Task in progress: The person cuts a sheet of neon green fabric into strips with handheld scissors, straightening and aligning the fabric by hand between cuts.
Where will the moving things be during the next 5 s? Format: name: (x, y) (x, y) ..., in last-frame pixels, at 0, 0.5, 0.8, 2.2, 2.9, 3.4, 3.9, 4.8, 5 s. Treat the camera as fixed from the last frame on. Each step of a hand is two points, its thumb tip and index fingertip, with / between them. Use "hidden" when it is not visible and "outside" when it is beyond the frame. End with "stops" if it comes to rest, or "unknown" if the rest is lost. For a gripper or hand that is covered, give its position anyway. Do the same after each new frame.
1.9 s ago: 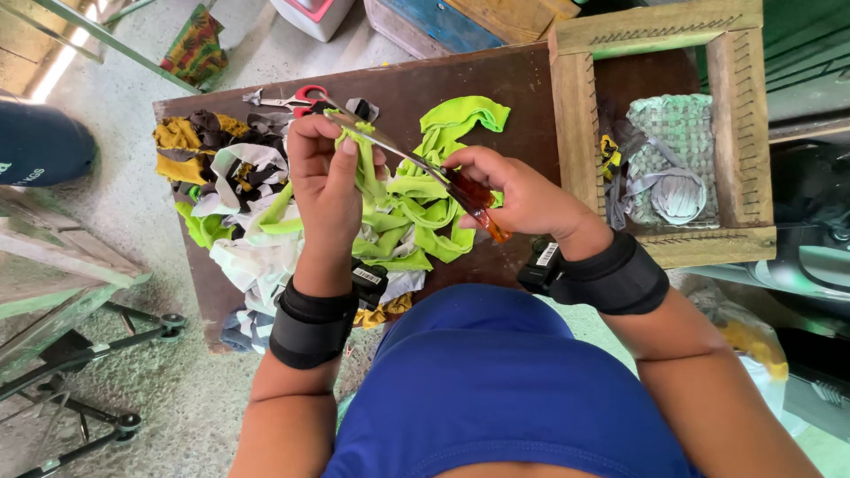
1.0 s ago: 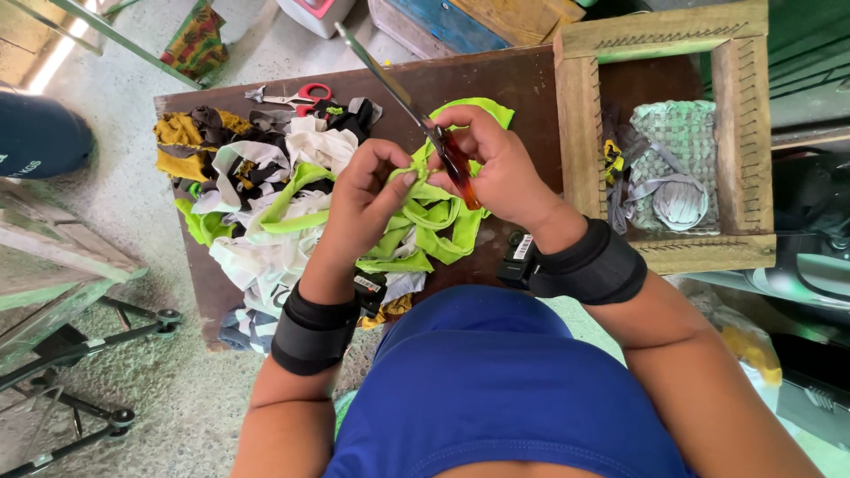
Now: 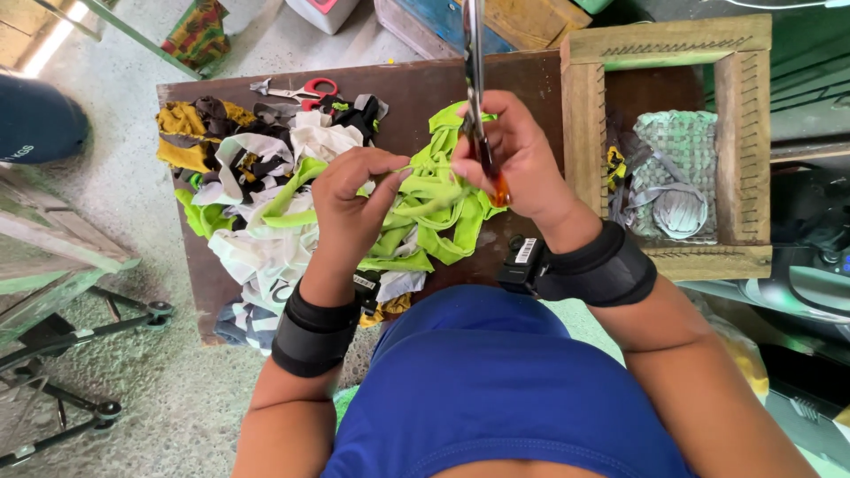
orange-handled scissors: (478, 119) (496, 106) (517, 139) (497, 125) stops
neon green fabric strip: (432, 197) (435, 196) (438, 194) (433, 215) (422, 185) (448, 188) (454, 197) (457, 183) (457, 183)
left hand: (405, 172)/(399, 164) (377, 173)/(377, 161) (371, 208)/(411, 184) (423, 219)/(411, 172) (318, 197)/(310, 189) (424, 211)/(416, 206) (449, 224)/(443, 187) (457, 199)/(447, 191) (451, 189)/(451, 176)
right hand: (454, 170)/(465, 116) (497, 150)/(515, 111) (518, 172)/(535, 157) (427, 208)/(412, 183) (501, 184)/(481, 162) (505, 194)/(487, 172) (479, 193)/(464, 180) (468, 162)/(469, 165) (466, 162)/(464, 165)

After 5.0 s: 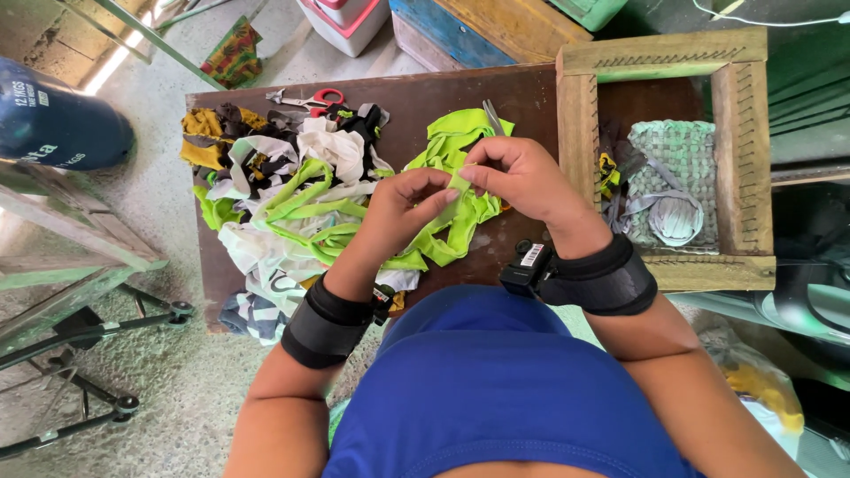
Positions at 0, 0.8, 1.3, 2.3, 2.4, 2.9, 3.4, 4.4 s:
orange-handled scissors: (494, 122) (527, 152) (541, 148) (501, 190) (502, 190) (497, 183) (494, 182) (488, 185)
left hand: (454, 200)/(454, 188) (440, 177)/(432, 130) (429, 165)/(429, 151) (441, 163)/(424, 112) (442, 164)/(423, 110) (427, 146)/(422, 133) (428, 149)/(422, 151) (420, 148)/(418, 145)
right hand: (468, 174)/(467, 177) (532, 190)/(543, 173) (544, 189)/(554, 184) (532, 242)/(514, 192) (531, 239)/(514, 192) (532, 229)/(512, 187) (525, 231)/(508, 184) (513, 231)/(498, 184)

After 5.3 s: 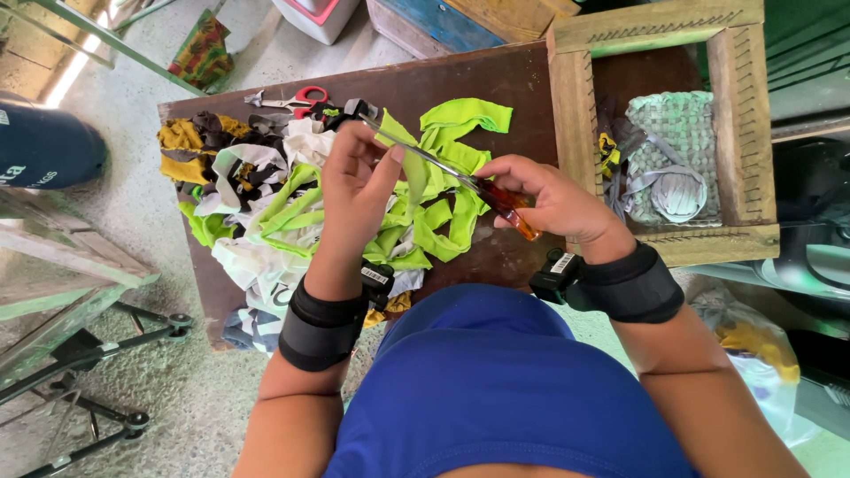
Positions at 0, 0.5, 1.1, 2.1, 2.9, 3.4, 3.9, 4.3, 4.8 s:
orange-handled scissors: (465, 181) (470, 189) (463, 187) (523, 152) (521, 155) (510, 214) stops
neon green fabric strip: (425, 189) (424, 193) (429, 197) (446, 180) (458, 174) (373, 190) (381, 106) (424, 196) (438, 198)
left hand: (398, 151)/(383, 143) (405, 157)/(393, 115) (414, 168)/(413, 134) (447, 219)/(445, 199) (424, 197)/(447, 159) (324, 226)/(321, 178) (140, 220)/(70, 199) (401, 202)/(380, 172) (403, 197)/(414, 183)
right hand: (498, 220)/(478, 175) (503, 236)/(477, 184) (497, 231)/(471, 184) (522, 183)/(530, 156) (512, 202)/(519, 187) (421, 202)/(413, 183) outside/(690, 3) (480, 219)/(454, 175) (475, 172)/(462, 170)

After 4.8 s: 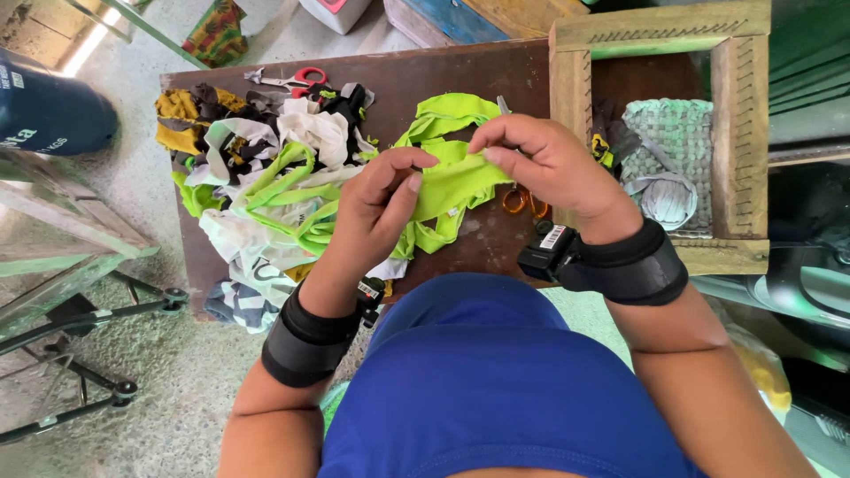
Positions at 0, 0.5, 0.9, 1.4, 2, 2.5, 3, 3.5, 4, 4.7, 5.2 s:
neon green fabric strip: (452, 183) (451, 189) (466, 182) (469, 164) (461, 181) (464, 181) (470, 181) (468, 181) (452, 178) stops
left hand: (416, 180)/(429, 166) (399, 194)/(418, 185) (472, 201)/(460, 180) (442, 165)/(439, 140) (456, 186)/(445, 159) (449, 169)/(450, 162) (470, 192)/(464, 172) (463, 182)/(465, 178) (430, 167)/(439, 166) (427, 147)/(441, 165) (448, 166)/(450, 158)
right hand: (490, 160)/(477, 157) (512, 150)/(501, 160) (484, 177)/(477, 186) (506, 137)/(506, 121) (476, 182)/(478, 175) (483, 168)/(483, 172) (488, 165)/(485, 172) (489, 180)/(484, 166) (475, 179)/(468, 159) (471, 134)/(462, 129) (470, 157)/(463, 139)

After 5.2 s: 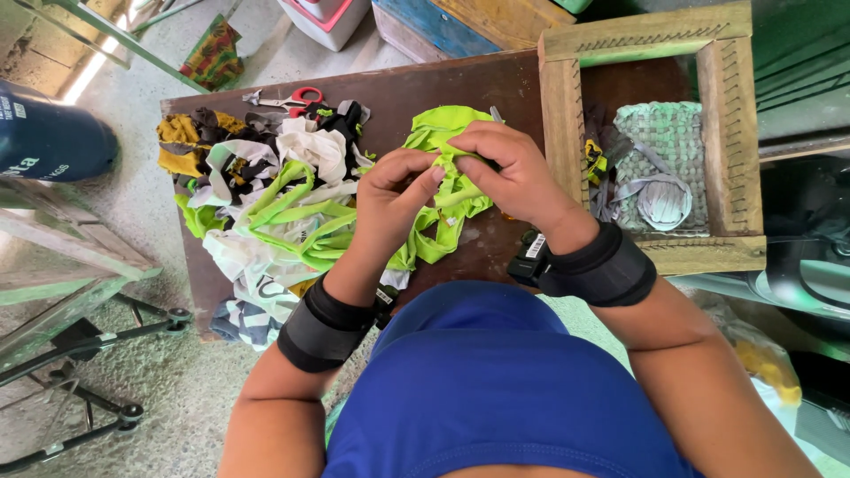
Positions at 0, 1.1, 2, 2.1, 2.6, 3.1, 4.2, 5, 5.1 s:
neon green fabric strip: (449, 183) (458, 187) (454, 192) (455, 193) (459, 190) (462, 188) (435, 194) (425, 194) (423, 194)
left hand: (440, 174)/(441, 166) (452, 179)/(452, 164) (447, 185)/(443, 169) (451, 188)/(446, 172) (447, 189)/(440, 174) (454, 192)/(442, 178) (434, 160)/(423, 153) (405, 148)/(401, 147) (408, 151)/(403, 148)
right hand: (461, 164)/(453, 147) (463, 144)/(455, 143) (478, 176)/(472, 166) (475, 181)/(464, 171) (474, 156)/(463, 162) (469, 153)/(474, 148) (441, 177)/(454, 157) (432, 197)/(445, 186) (435, 199)/(449, 187)

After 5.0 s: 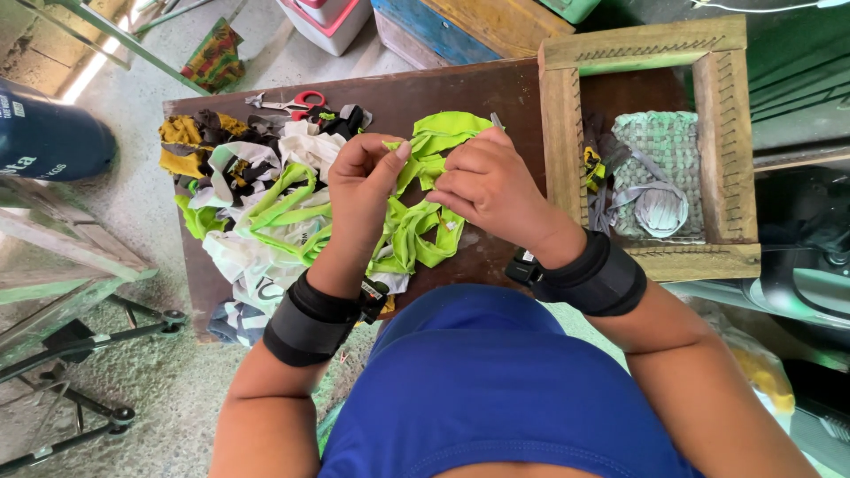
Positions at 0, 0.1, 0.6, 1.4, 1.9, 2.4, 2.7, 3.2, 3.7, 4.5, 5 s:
neon green fabric strip: (422, 197) (421, 196) (457, 194) (461, 197) (462, 196) (465, 195) (463, 195) (465, 194) (447, 192) (436, 191) (444, 196)
left hand: (403, 151)/(399, 149) (406, 154)/(401, 150) (455, 190)/(456, 177) (464, 191)/(458, 175) (463, 177)/(460, 172) (457, 169)/(454, 152) (457, 170)/(462, 151) (464, 169)/(463, 147) (433, 149)/(429, 144) (410, 148)/(410, 148) (432, 171)/(434, 162)
right hand: (429, 199)/(443, 188) (433, 201)/(446, 189) (466, 167)/(455, 160) (476, 183)/(479, 177) (473, 170)/(481, 171) (468, 165)/(474, 150) (479, 163)/(485, 153) (488, 159)/(480, 151) (467, 176)/(472, 171) (464, 185)/(471, 176) (460, 200)/(456, 150)

